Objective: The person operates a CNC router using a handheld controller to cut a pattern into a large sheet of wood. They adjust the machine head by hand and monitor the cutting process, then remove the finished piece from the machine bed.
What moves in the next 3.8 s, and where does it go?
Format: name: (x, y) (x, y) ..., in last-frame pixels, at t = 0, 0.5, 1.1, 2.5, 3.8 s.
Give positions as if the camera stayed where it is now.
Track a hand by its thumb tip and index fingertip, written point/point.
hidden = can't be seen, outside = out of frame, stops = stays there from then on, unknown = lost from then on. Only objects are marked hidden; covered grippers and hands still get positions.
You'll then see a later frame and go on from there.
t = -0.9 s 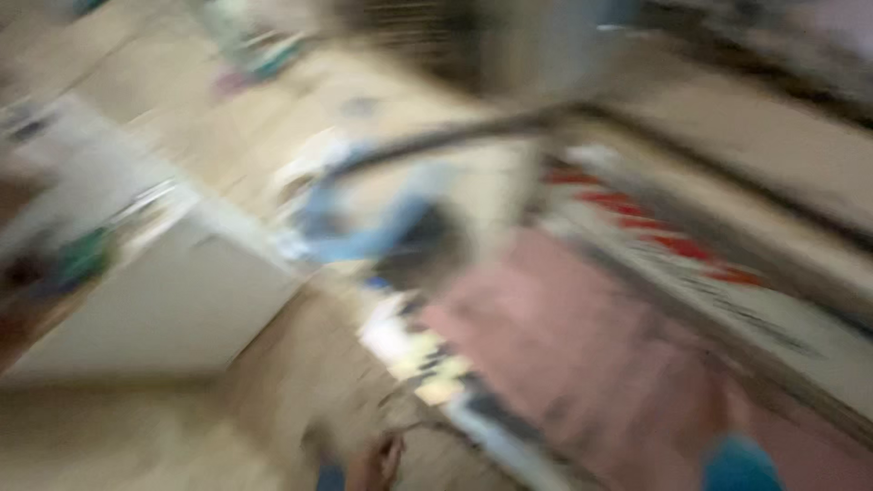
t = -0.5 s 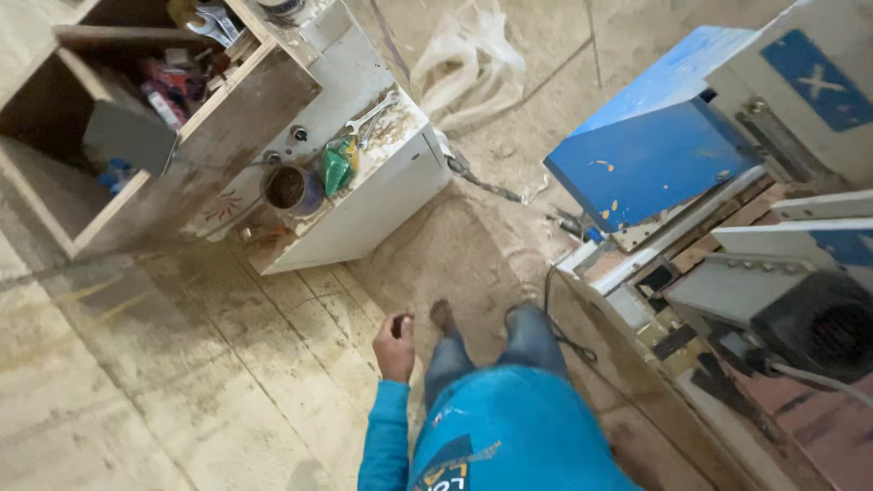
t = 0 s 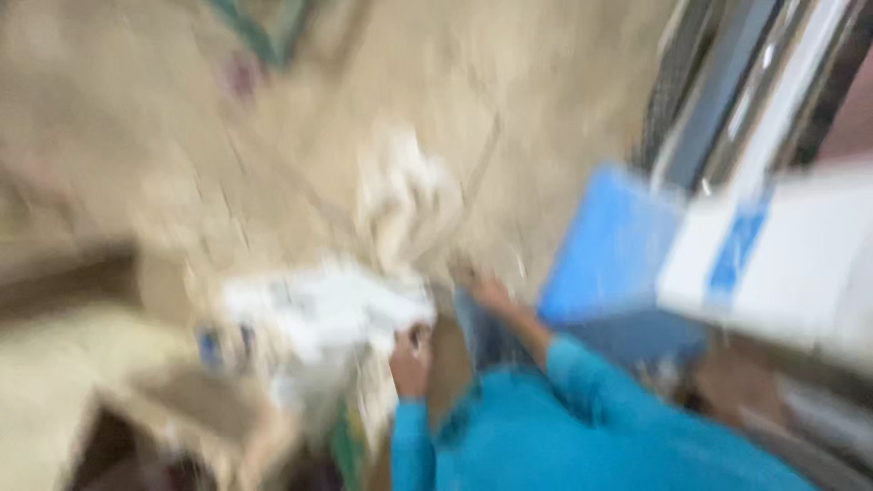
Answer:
left hand: (424, 328)/(417, 321) (400, 120)/(395, 129) outside outside outside
right hand: (456, 278)/(456, 272) (551, 102)/(549, 107) outside outside outside

